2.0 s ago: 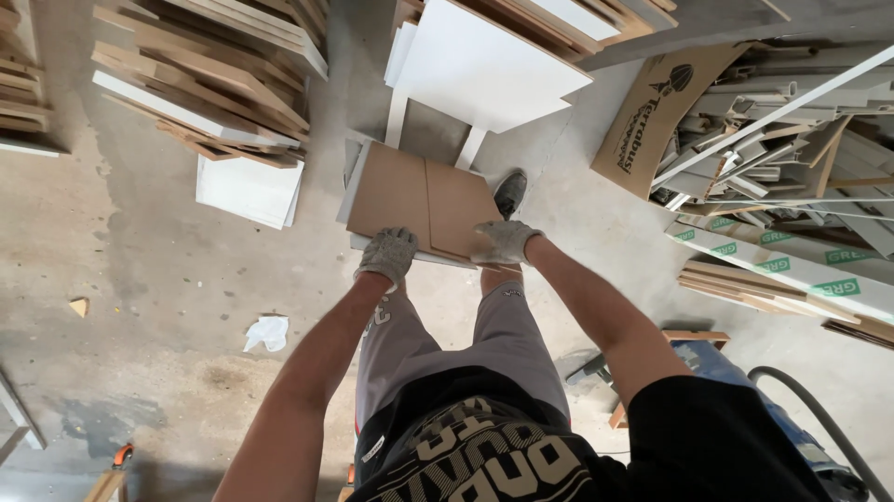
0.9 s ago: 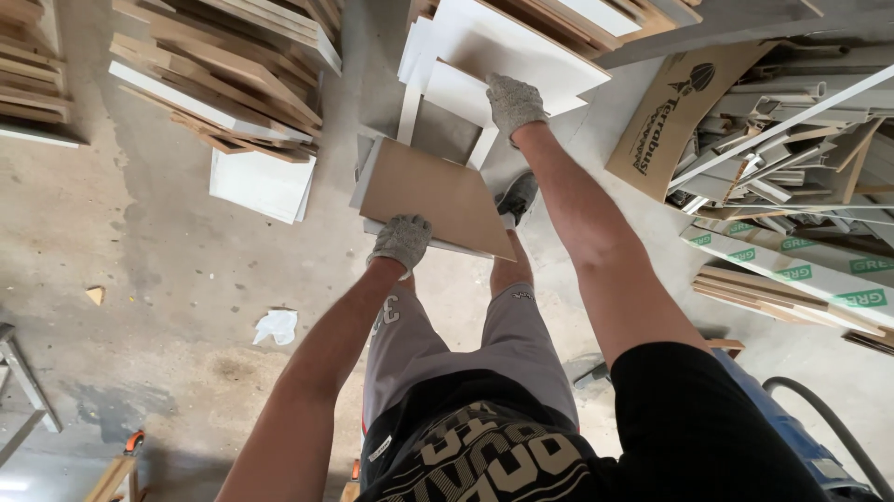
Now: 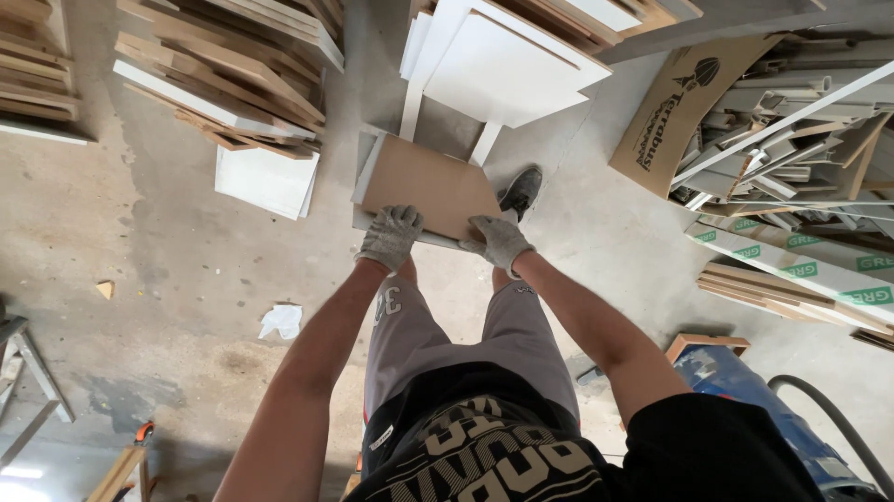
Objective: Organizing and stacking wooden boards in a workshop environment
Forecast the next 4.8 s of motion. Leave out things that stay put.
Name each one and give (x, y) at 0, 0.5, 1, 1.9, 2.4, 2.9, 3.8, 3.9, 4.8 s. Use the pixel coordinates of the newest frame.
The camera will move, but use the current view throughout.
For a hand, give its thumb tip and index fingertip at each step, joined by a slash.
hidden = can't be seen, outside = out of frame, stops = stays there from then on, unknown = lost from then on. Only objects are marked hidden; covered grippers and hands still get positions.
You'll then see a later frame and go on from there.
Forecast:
wide white-faced hardboard panel: (427, 188) (440, 172) (465, 83) (503, 63) (503, 63) (503, 63) (503, 63) (503, 63) hidden
bunch of thin white panels: (366, 173) (415, 202) (419, 191) (414, 190) (415, 189) (464, 194) (494, 112) (494, 111) (499, 61)
left hand: (410, 235)/(417, 223) (409, 235)/(414, 220) (392, 246)/(406, 230) (391, 230)/(389, 219) (398, 234)/(355, 231) (471, 240)/(466, 209) (463, 113)/(477, 99) (454, 99)/(470, 86) (428, 17)/(437, 18)
right hand: (469, 241)/(467, 215) (458, 209)/(459, 190) (515, 97)/(519, 86) (446, 235)/(437, 209) (430, 237)/(441, 216) (463, 232)/(462, 231) (494, 129)/(505, 148) (525, 139)/(558, 149) (554, 100)/(576, 97)

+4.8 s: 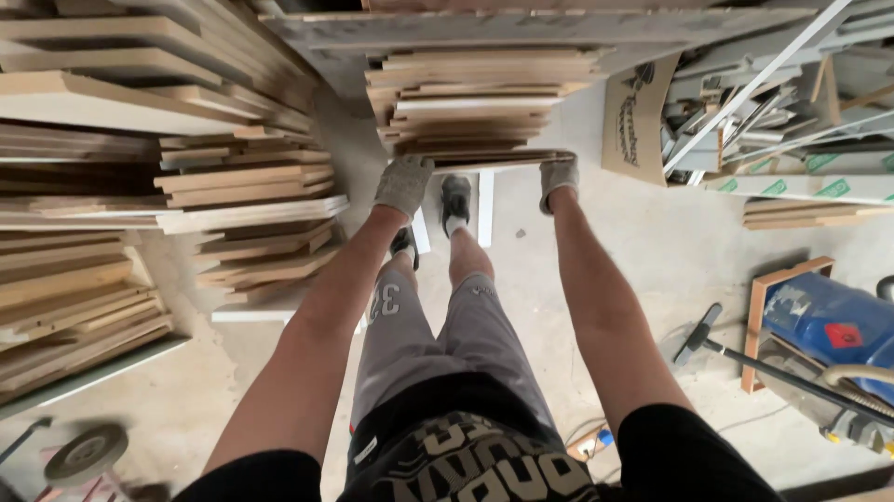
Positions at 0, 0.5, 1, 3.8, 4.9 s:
left hand: (417, 170)/(424, 167) (415, 193)/(417, 174) (408, 245)/(411, 209) unknown
right hand: (538, 160)/(556, 150) (542, 216)/(570, 203) (583, 419)/(590, 418) outside (889, 433)/(882, 412)

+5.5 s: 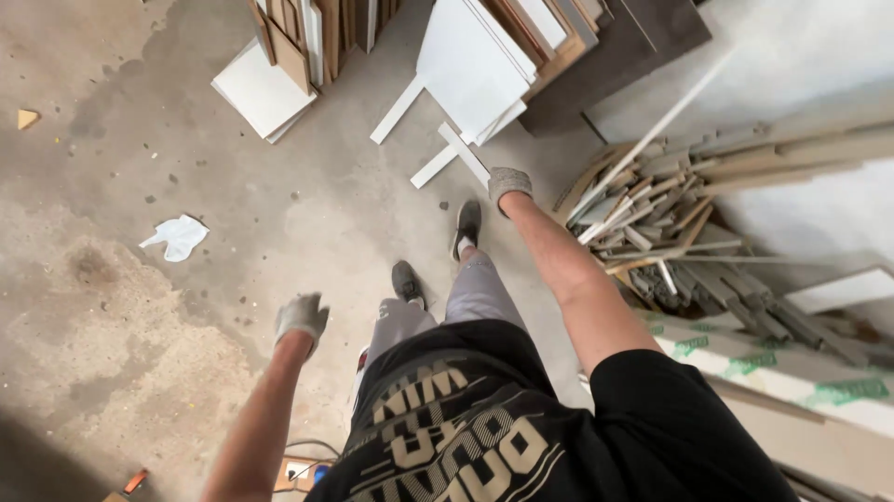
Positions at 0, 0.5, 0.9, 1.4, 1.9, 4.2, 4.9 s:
narrow white wood strip: (465, 153) (437, 13) (447, 30) (456, 45) hidden hidden hidden
right hand: (488, 184)/(489, 179) (462, 70)/(472, 76) (468, 94)/(472, 91) (511, 213)/(513, 224) (395, 388)/(384, 399) outside outside

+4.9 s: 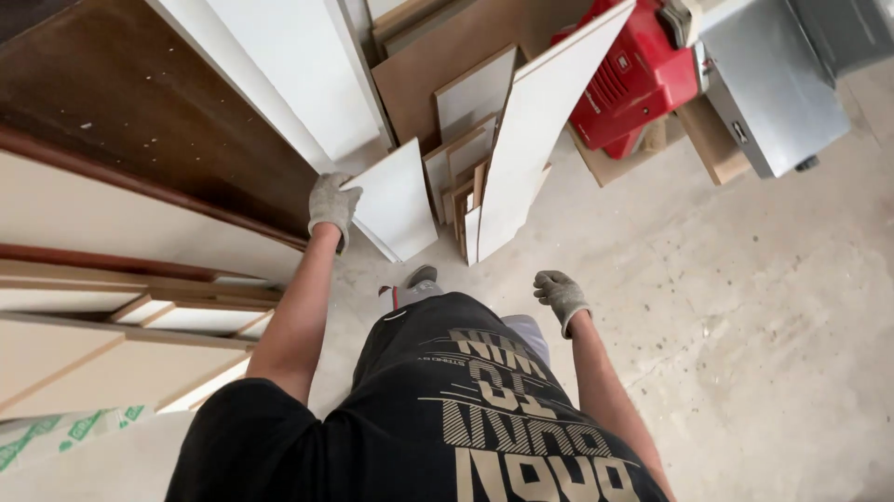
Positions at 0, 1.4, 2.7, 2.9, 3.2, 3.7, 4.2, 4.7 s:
long white-faced hardboard panel: (393, 202) (409, 221) (454, 257) (483, 285) (549, 352) outside outside outside
medium white-faced hardboard panel: hidden hidden hidden (454, 293) (531, 363) outside outside outside
left hand: (367, 188)/(356, 175) (388, 236)/(380, 227) (412, 291)/(406, 279) (446, 330)/(437, 315) (547, 408)/(528, 403) outside outside outside
right hand: (535, 277)/(536, 276) (466, 292)/(463, 286) (453, 245)/(447, 241) (481, 270)/(472, 261) (546, 320)/(530, 314) outside outside outside

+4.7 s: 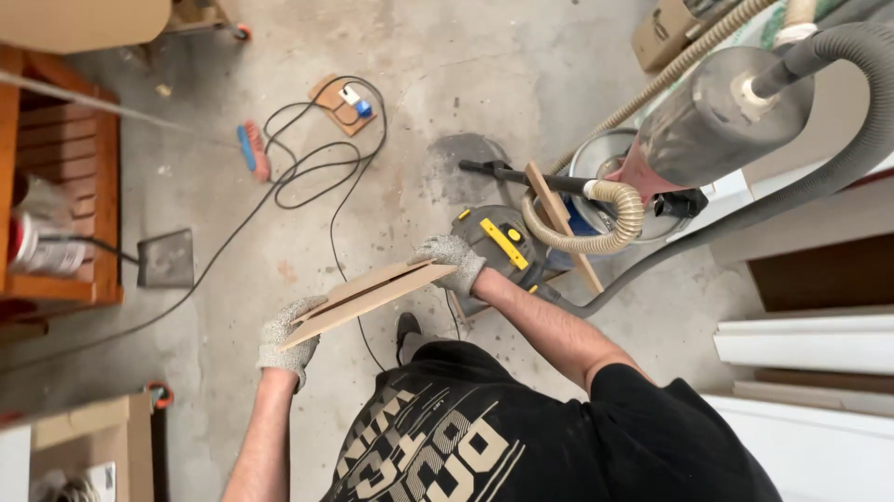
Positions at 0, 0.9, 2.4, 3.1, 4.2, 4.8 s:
long white-faced hardboard panel: (370, 304) outside outside outside outside outside
medium white-faced hardboard panel: (366, 283) outside outside outside outside outside
left hand: (315, 322)/(323, 302) outside outside outside outside outside
right hand: (423, 275)/(411, 264) outside outside outside outside outside

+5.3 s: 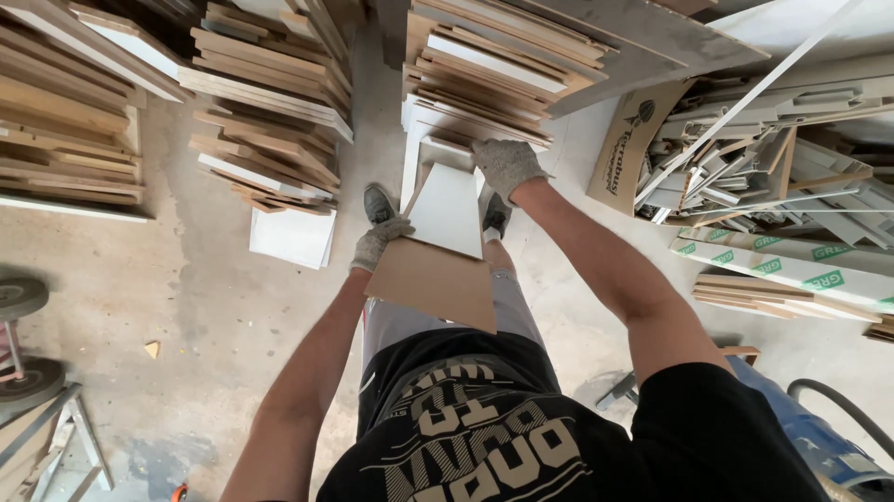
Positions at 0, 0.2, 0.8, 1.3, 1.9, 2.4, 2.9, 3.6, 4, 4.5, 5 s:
long white-faced hardboard panel: (436, 283) (433, 275) (428, 271) (437, 279) (442, 298) (437, 292) (436, 292) (437, 258) (453, 225) (479, 150) (485, 96)
medium white-faced hardboard panel: (468, 145) (454, 129) (487, 121) (487, 121) (487, 121) (487, 121) (487, 121) (487, 121) (487, 121) hidden hidden
short white-faced hardboard panel: (447, 209) (447, 205) (446, 193) (491, 215) (531, 224) (450, 166) (490, 137) (490, 137) (490, 137) hidden hidden
small narrow hardboard panel: hidden hidden hidden (446, 214) (452, 226) (447, 222) (442, 221) (454, 150) (481, 144) hidden hidden
left hand: (404, 230)/(413, 223) (399, 220)/(412, 218) (413, 205)/(404, 210) (411, 235)/(421, 232) (391, 243)/(414, 243) (388, 238)/(410, 232) (390, 235)/(406, 231) (384, 225)/(402, 222) (402, 234)/(423, 208) (441, 136)/(440, 129) (421, 121)/(410, 91)
right hand: (474, 159)/(486, 162) (472, 142)/(478, 135) (453, 239)/(449, 218) (523, 264)/(532, 262) (539, 227)/(536, 231) (491, 154)/(482, 158) (447, 209)/(443, 213) (478, 154)/(473, 135) (505, 245)/(481, 225) (510, 166)/(510, 153) (542, 201)/(556, 181)

